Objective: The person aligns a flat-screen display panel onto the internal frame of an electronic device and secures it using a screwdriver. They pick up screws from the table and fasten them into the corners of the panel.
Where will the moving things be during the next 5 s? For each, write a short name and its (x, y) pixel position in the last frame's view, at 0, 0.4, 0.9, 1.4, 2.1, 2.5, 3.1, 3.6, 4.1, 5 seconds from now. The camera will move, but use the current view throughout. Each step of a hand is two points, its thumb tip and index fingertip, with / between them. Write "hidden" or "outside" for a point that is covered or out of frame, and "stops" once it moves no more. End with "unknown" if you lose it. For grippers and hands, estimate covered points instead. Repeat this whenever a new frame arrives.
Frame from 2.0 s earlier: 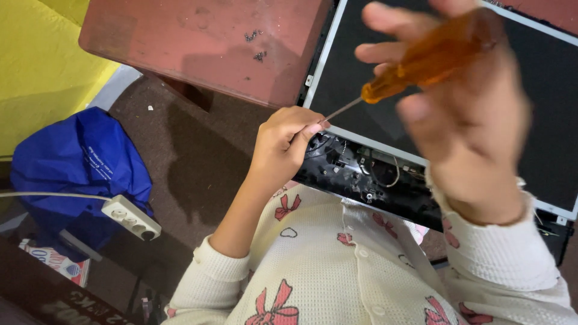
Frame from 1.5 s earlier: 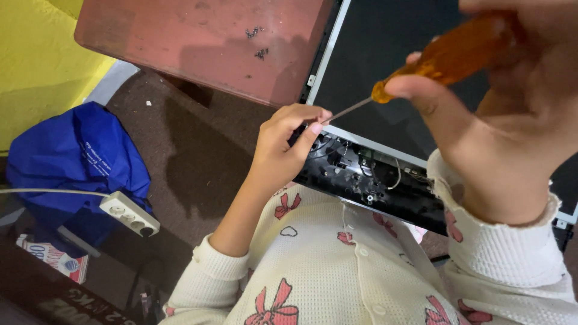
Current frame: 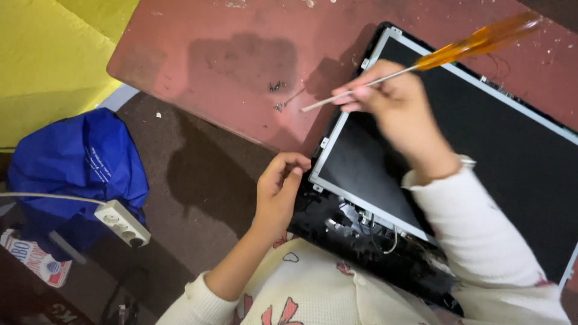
orange-handled screwdriver: (429, 61) (386, 77) (412, 66) (437, 64) (442, 62) (445, 70) (449, 75) (448, 73) (447, 75) (434, 98)
small dark screw: hidden (289, 101) (296, 113) (315, 131) (321, 137) stops
left hand: (297, 169)/(307, 164) (301, 168)/(312, 163) (300, 159)/(308, 154) (315, 138)/(311, 131) (319, 144)/(315, 143) (318, 145)/(315, 145) (317, 145)/(315, 145) (318, 146)/(319, 143) (311, 147)/(321, 139) (301, 146)/(318, 139)
right hand: (353, 89)/(353, 94) (322, 88)/(321, 89) (346, 86)/(342, 90) (375, 91)/(368, 96) (375, 94)/(370, 99) (372, 103)/(368, 107) (370, 107)/(367, 112) (373, 104)/(368, 111) (372, 106)/(368, 113) (359, 120)/(357, 128)

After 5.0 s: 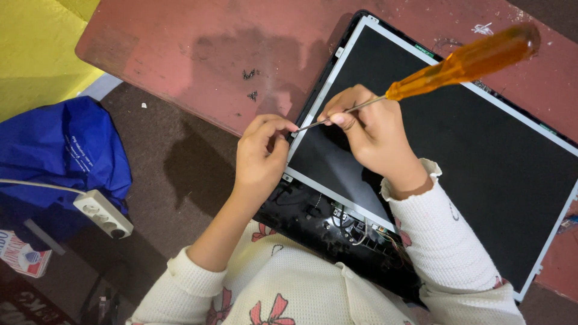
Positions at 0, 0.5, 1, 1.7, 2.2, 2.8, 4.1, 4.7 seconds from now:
orange-handled screwdriver: (402, 89) (366, 91) (346, 114) (354, 75) (368, 88) (364, 91) (356, 75) (363, 74)
left hand: (279, 137)/(295, 130) (282, 135)/(296, 128) (287, 133)/(299, 125) (297, 133)/(302, 123) (288, 135)/(304, 125) (291, 137)/(307, 124) (297, 142)/(309, 123) (294, 143)/(310, 125)
right hand: (329, 110)/(329, 118) (306, 118)/(312, 122) (319, 117)/(324, 127) (313, 119)/(312, 106) (308, 119)/(306, 110) (317, 115)/(311, 115) (322, 107)/(305, 105) (331, 105)/(319, 98)

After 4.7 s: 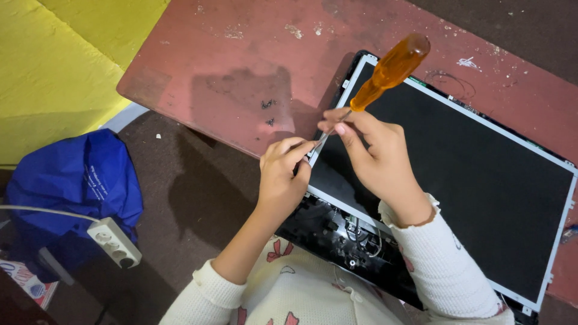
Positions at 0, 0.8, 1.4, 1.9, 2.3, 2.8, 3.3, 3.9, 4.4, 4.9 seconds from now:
orange-handled screwdriver: (363, 97) (369, 119) (349, 133) (314, 125) (325, 129) (343, 137) (355, 153) (348, 158) (362, 151) (340, 158)
left hand: (303, 161)/(317, 144) (306, 157)/(318, 147) (313, 150)/(318, 148) (300, 157)/(312, 151) (297, 165)/(311, 154) (303, 160)/(319, 152) (310, 152)/(322, 149) (305, 159)/(323, 154) stops
right hand: (338, 124)/(327, 118) (337, 134)/(335, 137) (328, 143)/(329, 145) (382, 164)/(402, 108) (399, 146)/(329, 144) (375, 143)/(364, 112) (398, 173)/(386, 142) (420, 185)/(376, 154) (435, 166)/(401, 141) (394, 172)/(362, 158)

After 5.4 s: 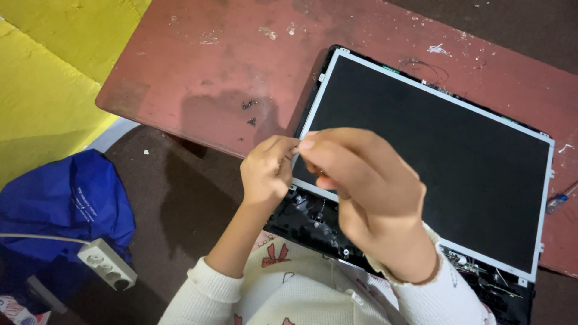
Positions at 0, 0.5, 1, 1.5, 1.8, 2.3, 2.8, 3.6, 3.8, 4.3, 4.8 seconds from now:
orange-handled screwdriver: (309, 162) (312, 162) (311, 174) (298, 162) (301, 158) (306, 153) (310, 144) (309, 148) (308, 136) (301, 135) (307, 117)
left hand: (283, 151)/(300, 146) (286, 151)/(301, 147) (286, 160)/(303, 148) (279, 160)/(288, 157) (296, 154)/(284, 156) (275, 163)/(296, 148) (274, 167)/(282, 160) (269, 177)/(279, 173) (273, 174)/(278, 173) (228, 161)/(236, 149) (228, 156)/(231, 153)
right hand: (346, 165)/(306, 153) (347, 160)/(314, 154) (348, 162)/(307, 157) (323, 161)/(297, 139) (318, 152)/(283, 132) (325, 160)/(299, 129) (332, 129)/(320, 106) (290, 156)/(295, 129) (273, 161)/(268, 144) (279, 157)/(276, 166) (274, 166)/(283, 172)

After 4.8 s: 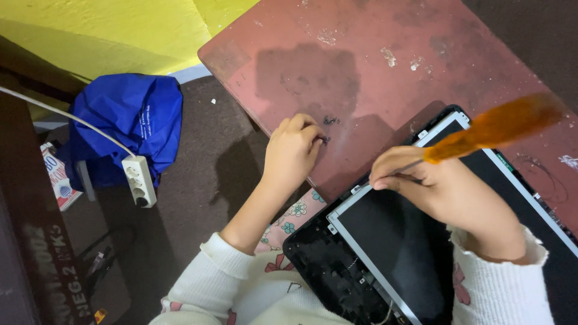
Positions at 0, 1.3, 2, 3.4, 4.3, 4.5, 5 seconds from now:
orange-handled screwdriver: (440, 152) outside (524, 121) (501, 103) (473, 107) (490, 98) (491, 106)
flat-screen panel in black housing: (465, 249) (472, 268) (471, 263) stops
small dark screw: (323, 139) hidden (383, 148) (392, 141) stops
left hand: (316, 140)/(320, 138) (375, 148)/(381, 153) (375, 147)/(382, 151) (371, 154)/(390, 138) stops
right hand: (374, 180)/(378, 189) (468, 112)/(446, 121) (428, 132)/(407, 143) (417, 123)/(406, 136) (389, 130)/(402, 131) (420, 120)/(399, 125) (407, 124)/(401, 120)

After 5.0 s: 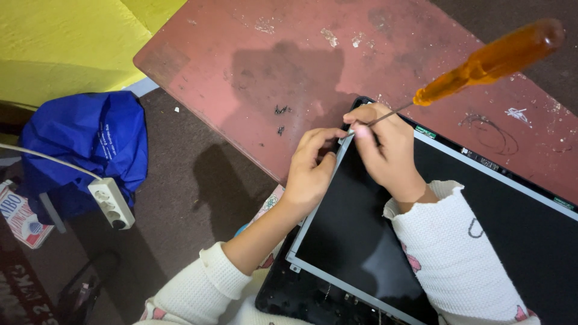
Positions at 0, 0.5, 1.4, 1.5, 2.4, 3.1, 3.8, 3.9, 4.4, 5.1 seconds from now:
orange-handled screwdriver: (427, 94) (388, 89) (415, 88) (422, 95) (449, 73) (527, 146) (471, 123) (465, 127) (386, 112) (380, 109)
flat-screen panel in black housing: (434, 250) (434, 250) (434, 250) (434, 250) (434, 250) (448, 249) (464, 246) (467, 245) (474, 279) (474, 279)
left hand: (331, 154)/(343, 134) (333, 156)/(344, 134) (334, 156)/(342, 132) (333, 156)/(342, 131) (343, 161)/(327, 121) (343, 147)/(336, 128) (338, 218)/(316, 193) (340, 232)/(320, 206) (284, 198)/(282, 182) (282, 142)/(287, 135)
right hand: (352, 123)/(346, 119) (339, 124)/(344, 125) (346, 121)/(353, 131) (341, 123)/(362, 136) (357, 114)/(357, 125) (434, 103)/(422, 109) (378, 116)/(370, 123) (370, 124)/(362, 129) (311, 122)/(306, 128) (306, 127)/(301, 132)

